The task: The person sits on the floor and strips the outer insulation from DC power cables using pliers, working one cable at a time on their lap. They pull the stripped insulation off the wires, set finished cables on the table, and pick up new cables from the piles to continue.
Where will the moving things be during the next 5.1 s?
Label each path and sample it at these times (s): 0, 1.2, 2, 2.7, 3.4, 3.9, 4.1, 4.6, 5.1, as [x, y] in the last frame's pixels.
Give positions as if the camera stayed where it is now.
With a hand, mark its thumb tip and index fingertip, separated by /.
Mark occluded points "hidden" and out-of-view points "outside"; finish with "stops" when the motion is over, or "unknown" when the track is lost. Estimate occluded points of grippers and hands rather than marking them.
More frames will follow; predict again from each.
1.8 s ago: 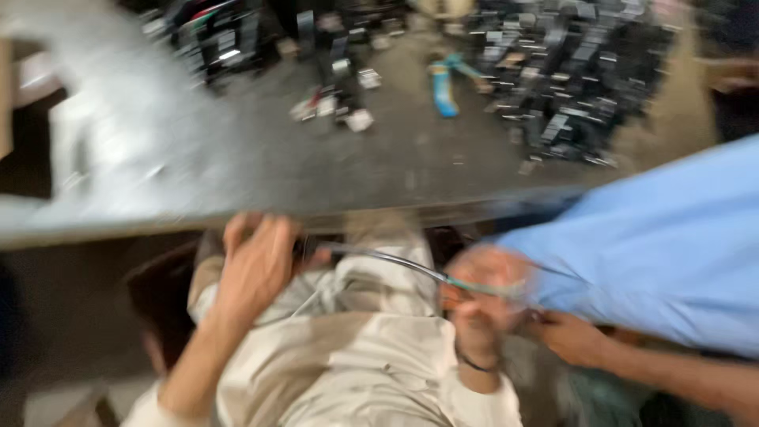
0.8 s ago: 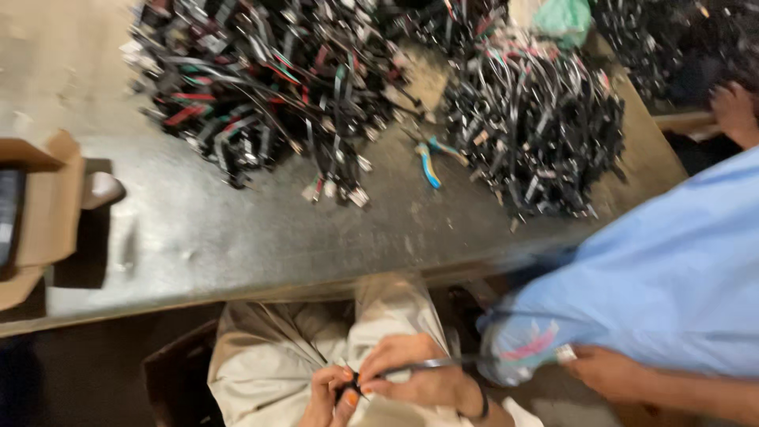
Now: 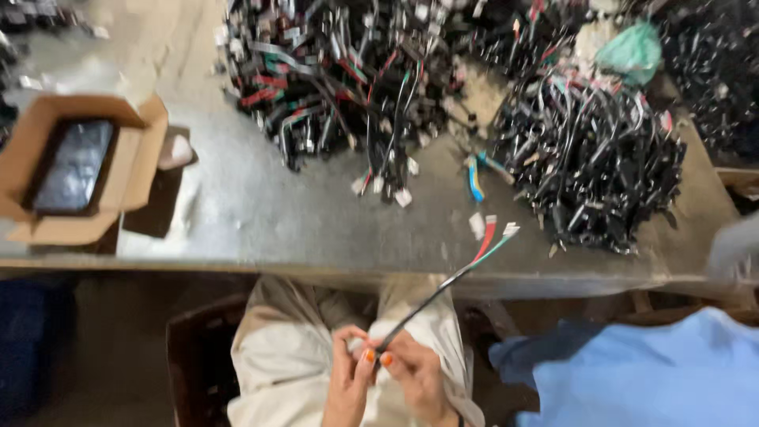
blue-handled pliers: [473, 164] [465, 174] [360, 347] [359, 353] [357, 355] [373, 360] [371, 350] [368, 352] [429, 290]
black cable with key switch: [409, 317] [363, 295] [373, 310] [359, 306] [356, 301] [389, 332] [395, 329] [382, 324] [415, 234]
left hand: [377, 341]/[370, 322] [331, 360]/[314, 334] [335, 346]/[331, 328] [334, 354]/[321, 337] [331, 350]/[320, 335] [345, 377]/[334, 356] [348, 385]/[337, 362] [343, 373]/[330, 352] [407, 286]/[394, 244]
right hand: [383, 363]/[374, 350] [456, 192]/[471, 191] [373, 375]/[366, 347] [368, 369]/[359, 344] [358, 371]/[356, 349] [369, 357]/[357, 333] [366, 351]/[360, 329] [367, 358]/[367, 343] [423, 290]/[419, 271]

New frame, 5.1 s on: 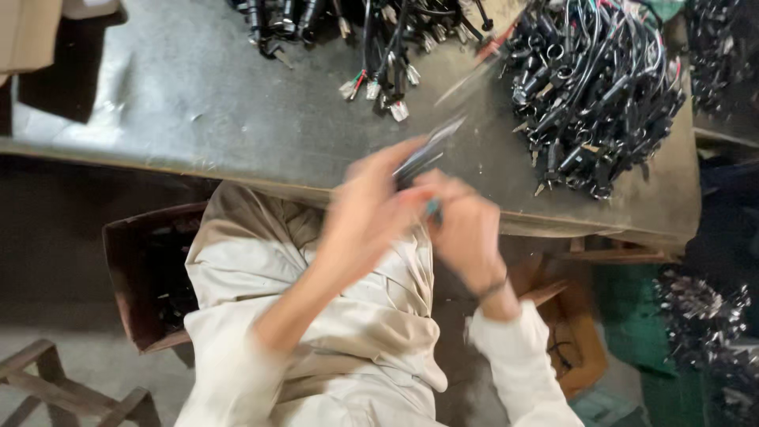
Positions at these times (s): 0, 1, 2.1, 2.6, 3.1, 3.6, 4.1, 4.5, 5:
blue-handled pliers: [432, 210] [481, 85] stops
black cable with key switch: hidden outside [282, 192] [309, 196] [336, 222] [386, 228] [426, 260] [437, 274] [401, 293]
left hand: [421, 200]/[409, 151] outside [287, 213]/[298, 224] [340, 268]/[370, 262] [344, 241]/[362, 218] [339, 221]/[335, 195] [369, 293]/[380, 283] [365, 301]/[376, 298] [364, 284]/[355, 271]
right hand: [426, 210]/[424, 188] [449, 147]/[472, 127] [323, 322]/[340, 320] [368, 299]/[384, 307] [385, 297]/[414, 312] [465, 255]/[461, 247] [395, 277]/[389, 270] [394, 288]/[385, 273] [382, 305]/[368, 284]

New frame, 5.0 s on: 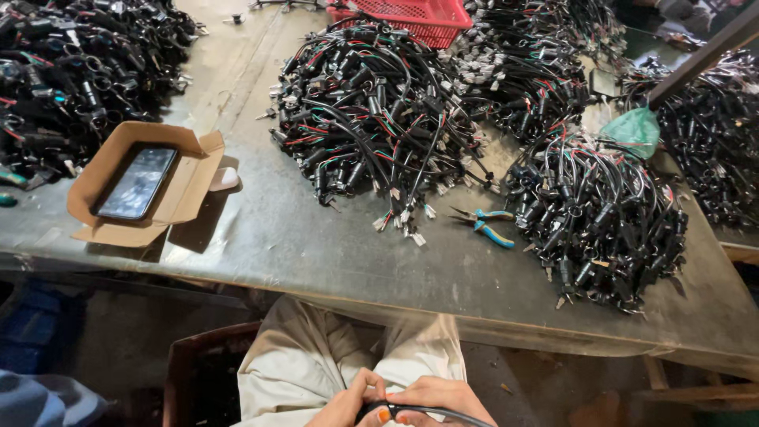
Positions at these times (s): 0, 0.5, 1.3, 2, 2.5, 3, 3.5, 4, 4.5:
blue-handled pliers: [482, 222] [482, 222] [482, 222] [482, 222] [482, 222] [482, 222] [482, 222] [477, 249] [399, 399]
black cable with key switch: [427, 410] [431, 424] [429, 352] [430, 364] [447, 367] [446, 365] [424, 322] [378, 288] [385, 320]
left hand: [391, 400]/[384, 387] [392, 415]/[383, 395] [397, 371]/[410, 363] [410, 379]/[402, 343] [413, 386]/[404, 344] [413, 383]/[403, 336] [381, 353]/[378, 330] [342, 344]/[333, 322] [355, 358]/[345, 336]
right hand: [407, 421]/[394, 397] outside/[400, 415] [395, 384]/[388, 373] [397, 382]/[395, 377] [418, 371]/[415, 370] [415, 374]/[413, 370] [445, 282]/[454, 261] [469, 267]/[485, 263] outside/[399, 395]

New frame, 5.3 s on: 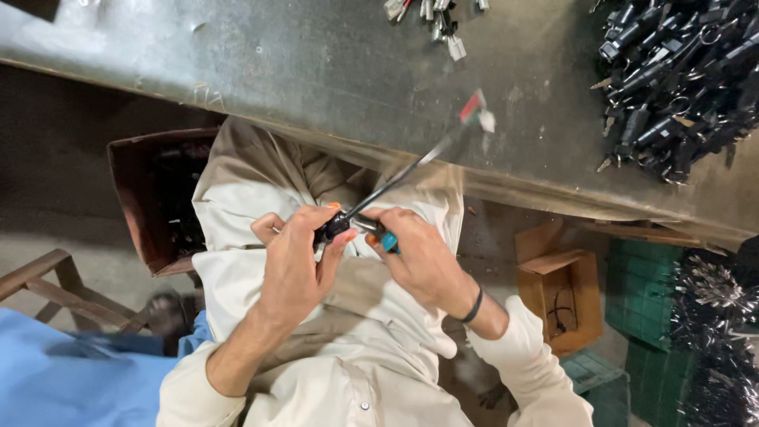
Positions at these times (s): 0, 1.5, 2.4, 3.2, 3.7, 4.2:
blue-handled pliers: [379, 232] [395, 250] [445, 209] [512, 101] [524, 102] [524, 102]
black cable with key switch: [385, 187] [424, 241] [430, 132] hidden hidden hidden
black cable with key switch: hidden hidden hidden outside [388, 100] [385, 77]
left hand: [349, 236]/[330, 213] [365, 287]/[351, 258] [403, 189]/[385, 154] outside [387, 128]/[403, 128] [378, 96]/[394, 108]
right hand: [377, 243]/[370, 217] [377, 245]/[383, 227] [452, 222]/[450, 200] [502, 116]/[547, 82] [378, 197]/[381, 170] [365, 176]/[363, 167]

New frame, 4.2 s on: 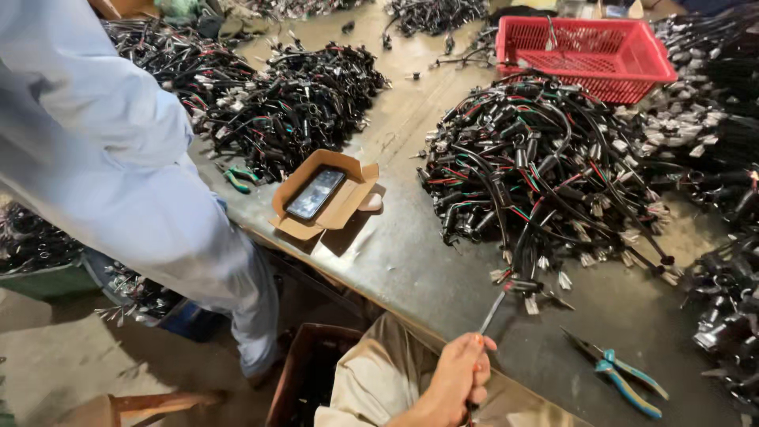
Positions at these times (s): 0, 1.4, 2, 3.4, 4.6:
black cable with key switch: [486, 325] [579, 408] outside outside outside
left hand: [478, 335]/[489, 347] [523, 376]/[528, 351] outside outside outside
right hand: [461, 398]/[463, 391] outside outside outside outside

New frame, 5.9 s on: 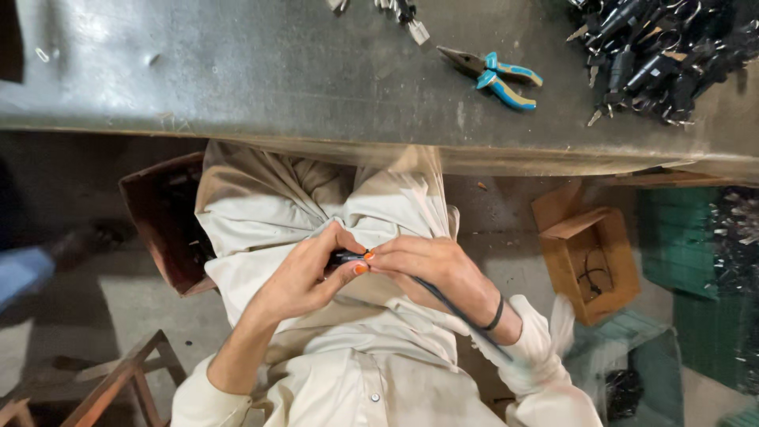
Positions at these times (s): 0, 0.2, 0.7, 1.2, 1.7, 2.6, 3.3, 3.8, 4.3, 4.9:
blue-handled pliers: [491, 75] [491, 75] [491, 75] [491, 75] [491, 75] [491, 75] [491, 75] [445, 208] [381, 222] [369, 223]
black cable with key switch: [434, 292] [430, 296] [452, 272] [425, 264] [398, 263] [405, 167] [429, 197] [383, 158] [394, 187] [366, 161]
left hand: [359, 267]/[353, 254] [357, 265]/[353, 253] [361, 274]/[357, 255] [359, 266]/[354, 249] [352, 254]/[347, 240] [372, 219]/[397, 219] [370, 236]/[367, 191] [345, 208]/[329, 180] [349, 238]/[335, 216] [341, 217]/[321, 198]
right hand: [385, 276]/[376, 265] [388, 272]/[370, 266] [380, 273]/[379, 261] [376, 273]/[369, 260] [368, 260]/[360, 252] [384, 229]/[373, 217] [380, 229]/[377, 210] [439, 224]/[432, 204] [385, 219]/[377, 200] [370, 237]/[366, 213]

